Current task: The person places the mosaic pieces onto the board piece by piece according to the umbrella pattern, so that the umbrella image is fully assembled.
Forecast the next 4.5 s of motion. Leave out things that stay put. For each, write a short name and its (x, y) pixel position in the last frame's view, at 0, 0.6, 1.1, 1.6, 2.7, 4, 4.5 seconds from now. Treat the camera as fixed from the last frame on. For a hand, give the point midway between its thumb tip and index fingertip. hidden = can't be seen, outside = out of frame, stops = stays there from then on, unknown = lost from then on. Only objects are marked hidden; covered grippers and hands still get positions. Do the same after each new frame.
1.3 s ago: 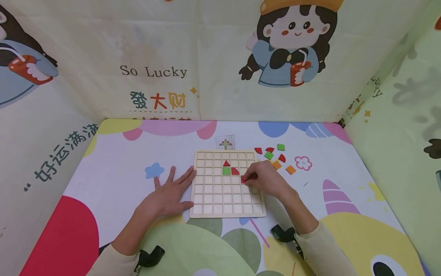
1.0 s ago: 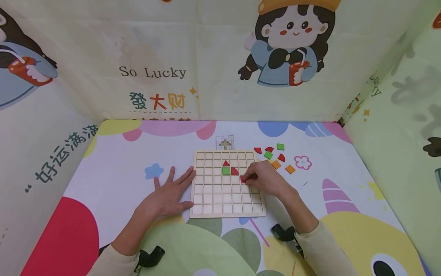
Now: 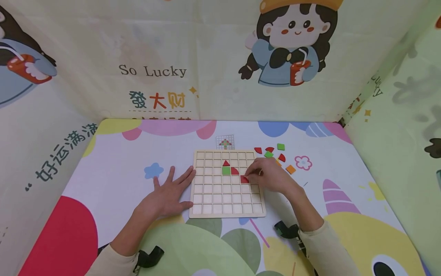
orange square tile: (277, 164) (277, 164) (276, 164) (276, 164) (275, 164) (252, 172) (238, 179)
right hand: (248, 178) (266, 165) (275, 164) (277, 167) (276, 167) (251, 174) (237, 181)

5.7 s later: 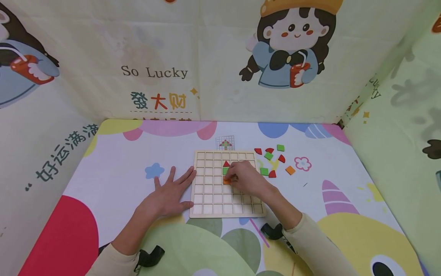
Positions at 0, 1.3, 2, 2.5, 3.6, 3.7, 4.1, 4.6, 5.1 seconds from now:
right hand: (226, 183) (229, 180) (252, 169) (273, 160) (286, 162) (285, 161) (275, 158) (268, 158) (269, 158)

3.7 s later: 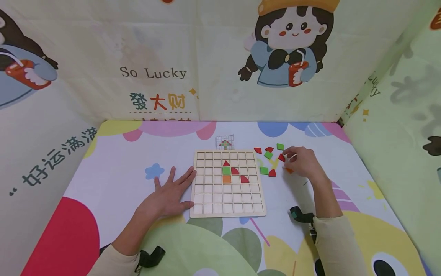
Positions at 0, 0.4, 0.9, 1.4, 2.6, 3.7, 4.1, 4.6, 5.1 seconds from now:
green square tile: (268, 155) (268, 155) (268, 155) (269, 155) (257, 161) (243, 171) (239, 176) (236, 178) (236, 179)
right hand: (285, 160) (275, 157) (268, 157) (268, 157) (258, 163) (243, 172) (238, 177) (235, 180) (234, 181)

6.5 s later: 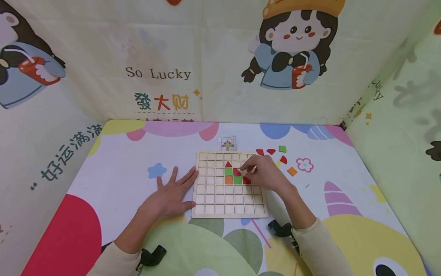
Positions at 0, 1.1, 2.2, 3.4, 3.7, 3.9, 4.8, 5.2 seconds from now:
red quarter-circle tile: (275, 175) (275, 175) (273, 173) (252, 169) (238, 170) (232, 171) (219, 172) (219, 173)
right hand: (242, 174) (274, 171) (274, 175) (251, 172) (236, 173) (230, 173) (217, 175) (218, 176)

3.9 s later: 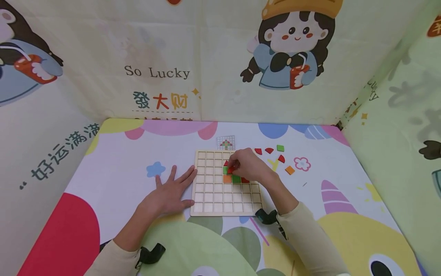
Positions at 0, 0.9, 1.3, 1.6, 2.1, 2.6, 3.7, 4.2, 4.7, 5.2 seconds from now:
red quarter-circle tile: (231, 169) (218, 171) stops
right hand: (229, 172) (216, 174) (217, 175) (217, 175) (217, 175) (217, 175) (244, 165) (264, 159) (272, 162) (282, 157)

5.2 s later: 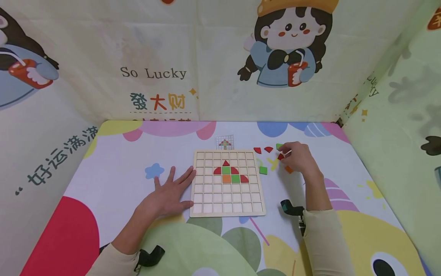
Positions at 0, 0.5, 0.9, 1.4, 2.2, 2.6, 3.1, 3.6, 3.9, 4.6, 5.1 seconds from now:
red quarter-circle tile: (280, 157) (281, 157) (280, 157) (274, 154) (253, 160) (238, 168) (224, 175) (219, 178) (218, 178) stops
right hand: (281, 156) (281, 158) (280, 158) (273, 154) (251, 161) (236, 170) (222, 176) (216, 180) stops

